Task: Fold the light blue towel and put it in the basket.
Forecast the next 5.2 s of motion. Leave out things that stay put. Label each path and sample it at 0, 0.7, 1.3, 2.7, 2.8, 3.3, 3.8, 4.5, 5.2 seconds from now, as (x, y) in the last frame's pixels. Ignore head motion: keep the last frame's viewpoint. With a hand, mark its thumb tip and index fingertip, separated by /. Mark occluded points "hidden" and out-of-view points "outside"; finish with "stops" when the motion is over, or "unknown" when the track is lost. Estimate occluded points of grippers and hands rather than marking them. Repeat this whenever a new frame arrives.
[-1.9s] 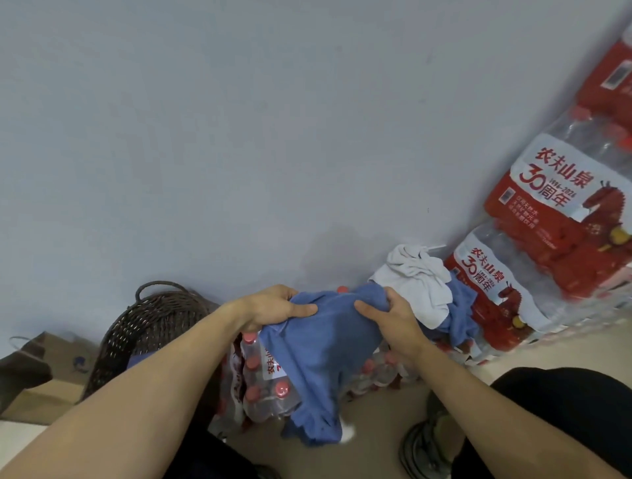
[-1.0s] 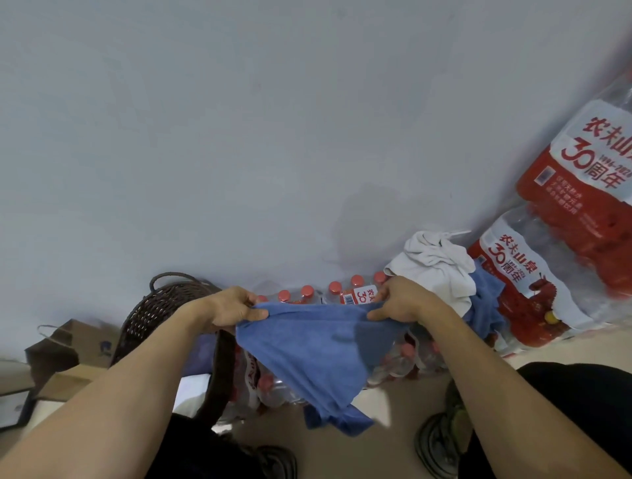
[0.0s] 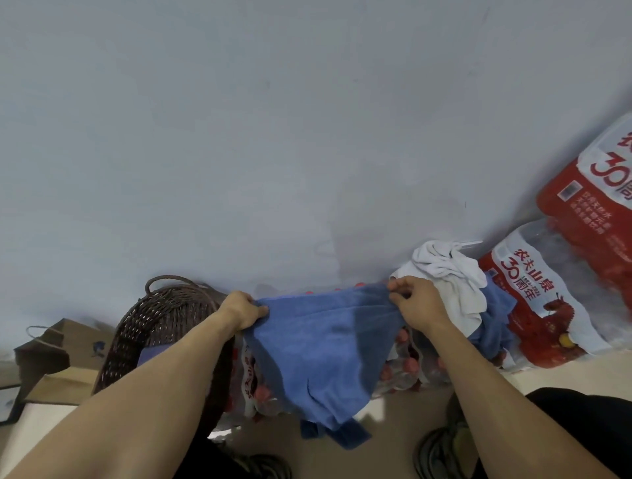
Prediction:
light blue towel: (323, 348) (319, 347) (328, 355) (326, 358) (326, 357) (334, 361) (326, 363) (327, 350) (325, 356)
left hand: (269, 309)/(257, 315) (272, 326)/(250, 316) (289, 385)/(279, 389) (260, 366)/(260, 379) (257, 363)/(259, 378) (264, 367)/(262, 382) (278, 385)/(265, 397) (300, 332)/(283, 308) (284, 415)/(269, 410)
right hand: (392, 297)/(388, 291) (361, 337)/(380, 321) (369, 334)/(375, 336) (369, 352)/(376, 353) (382, 330)/(391, 340) (403, 351)/(402, 345) (344, 393)/(338, 370) (343, 329)/(354, 300) (337, 363)/(332, 349)

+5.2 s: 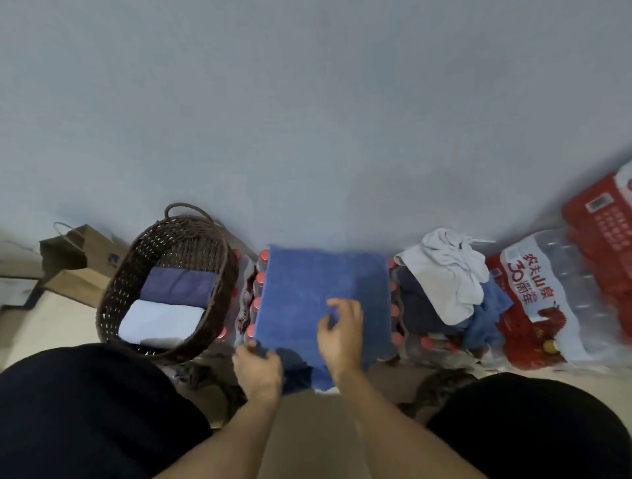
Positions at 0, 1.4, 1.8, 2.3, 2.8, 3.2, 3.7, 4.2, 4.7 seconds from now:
light blue towel: (318, 312) (329, 307) (327, 315) (322, 320) (323, 345) (319, 313) (317, 318) (323, 338) (323, 314)
left hand: (270, 353)/(257, 347) (286, 381)/(278, 380) (296, 351)/(288, 359) (297, 321)/(280, 311) (332, 301)/(306, 303) (329, 265)/(315, 286) (281, 225)/(268, 254) (272, 301)/(266, 310) (263, 269)/(261, 271)
right hand: (328, 319)/(327, 305) (295, 325)/(301, 323) (289, 344)/(298, 339) (330, 335)/(342, 348) (319, 301)/(328, 293) (326, 341)/(332, 335) (368, 401)/(381, 386) (419, 329)/(412, 337) (392, 269)/(394, 267)

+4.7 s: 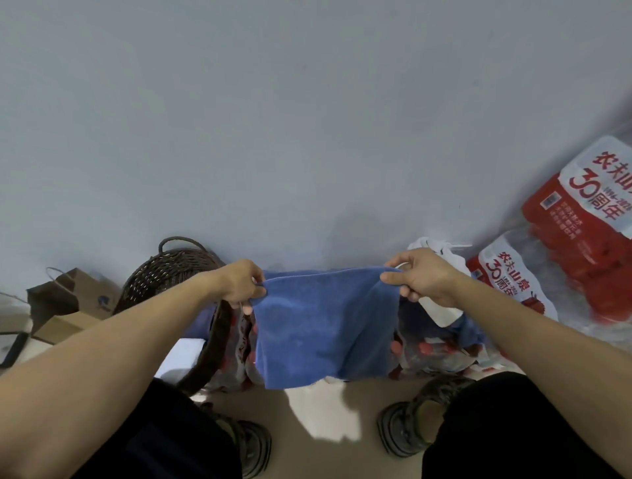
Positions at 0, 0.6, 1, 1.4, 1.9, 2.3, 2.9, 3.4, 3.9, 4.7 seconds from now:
light blue towel: (324, 327) (322, 320) (323, 323) (320, 320) (321, 319) (322, 321) (339, 337) (329, 330) (326, 323) (331, 320)
left hand: (262, 291)/(260, 293) (268, 275)/(265, 281) (272, 268)/(268, 272) (272, 268)/(267, 272) (273, 286)/(272, 281) (272, 281)/(268, 287) (279, 295)/(279, 300) (272, 287)/(270, 292) (269, 278)/(264, 277) (284, 375)/(264, 373)
right hand: (383, 276)/(385, 274) (377, 269)/(378, 277) (372, 268)/(378, 279) (360, 274)/(372, 275) (365, 285)/(369, 275) (370, 286)/(374, 286) (407, 288)/(406, 303) (384, 290)/(383, 293) (381, 274)/(383, 280) (281, 315)/(275, 290)

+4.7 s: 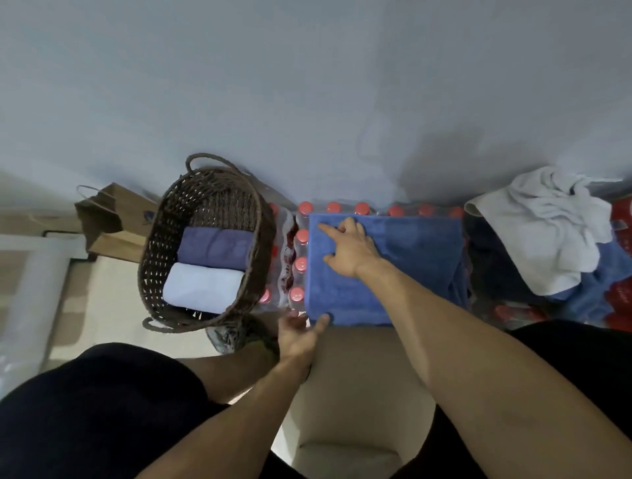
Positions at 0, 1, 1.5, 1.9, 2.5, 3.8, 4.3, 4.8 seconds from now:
light blue towel: (385, 267) (375, 278) (377, 263) (379, 261) (377, 260) (374, 277) (385, 288) (385, 285)
left hand: (326, 319)/(305, 314) (311, 318)/(310, 320) (429, 269)/(441, 237) (423, 268)/(444, 233) (425, 270)/(444, 233) (424, 267)/(444, 230) (421, 271)/(449, 230) (432, 328)/(440, 312)
right hand: (326, 254)/(321, 222) (368, 242)/(360, 219) (443, 320)/(450, 319) (431, 313)/(445, 317) (429, 312)/(443, 311) (424, 367)/(444, 372) (458, 355)/(465, 383) (444, 326)/(450, 330)

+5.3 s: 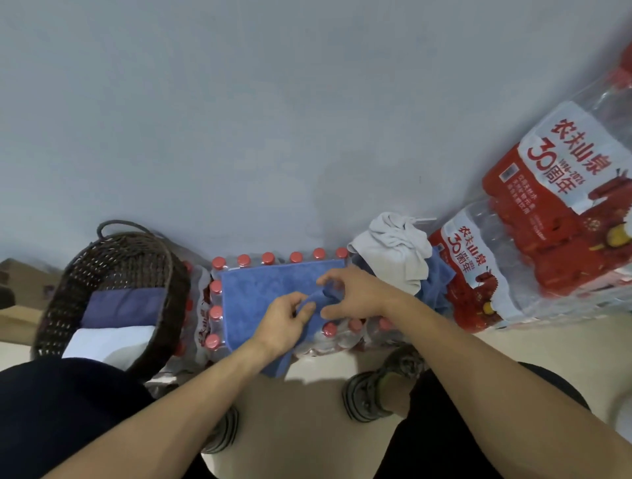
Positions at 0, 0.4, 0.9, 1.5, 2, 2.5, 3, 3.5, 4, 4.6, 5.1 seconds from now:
light blue towel: (275, 299) (274, 301) (289, 300) (288, 270) (283, 276) (296, 244) (286, 320) (286, 319) (288, 313) (286, 314) (283, 314)
left hand: (311, 304)/(311, 316) (303, 320)/(289, 319) (242, 317)/(243, 317) (215, 250)/(214, 269) (191, 210)/(188, 239) (213, 252)/(211, 247) (211, 344)/(210, 347) (221, 317)/(217, 325) (243, 296)/(234, 302) (233, 288)/(232, 269) (229, 289)/(233, 283)
right hand: (325, 313)/(321, 290) (328, 277)/(335, 282) (365, 291)/(369, 282) (364, 244)/(363, 257) (382, 205)/(388, 231) (395, 232)/(388, 231) (352, 332)/(356, 342) (351, 317)/(354, 328) (343, 294)/(348, 299) (340, 297)/(349, 288) (343, 294)/(341, 289)

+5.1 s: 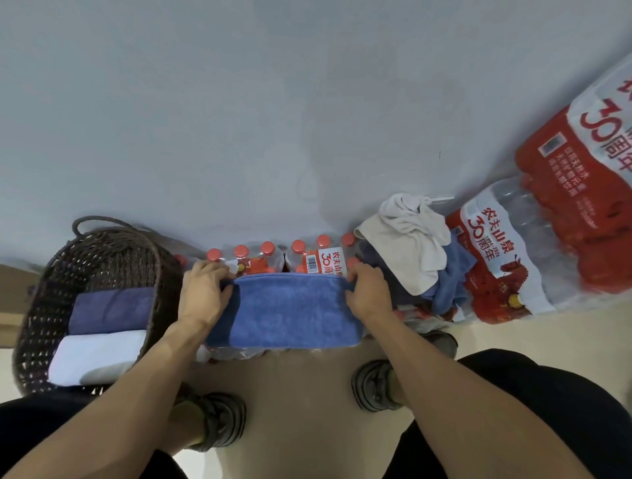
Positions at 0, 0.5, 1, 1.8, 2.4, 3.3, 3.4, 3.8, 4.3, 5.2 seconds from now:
left hand: (227, 286)/(230, 279) (231, 288)/(228, 286) (221, 274)/(216, 280) (219, 279)/(212, 271) (217, 281)/(215, 278) (219, 279)/(215, 277) (219, 280)/(215, 277) (217, 278)/(216, 277) (218, 272)/(218, 275) (271, 305)/(256, 280)
right hand: (352, 287)/(349, 281) (345, 288)/(345, 281) (346, 285)/(350, 284) (336, 300)/(340, 290) (346, 303)/(338, 302) (328, 280)/(334, 279) (332, 279)/(337, 279) (332, 279)/(342, 272) (336, 279)/(341, 274) (303, 294)/(307, 272)

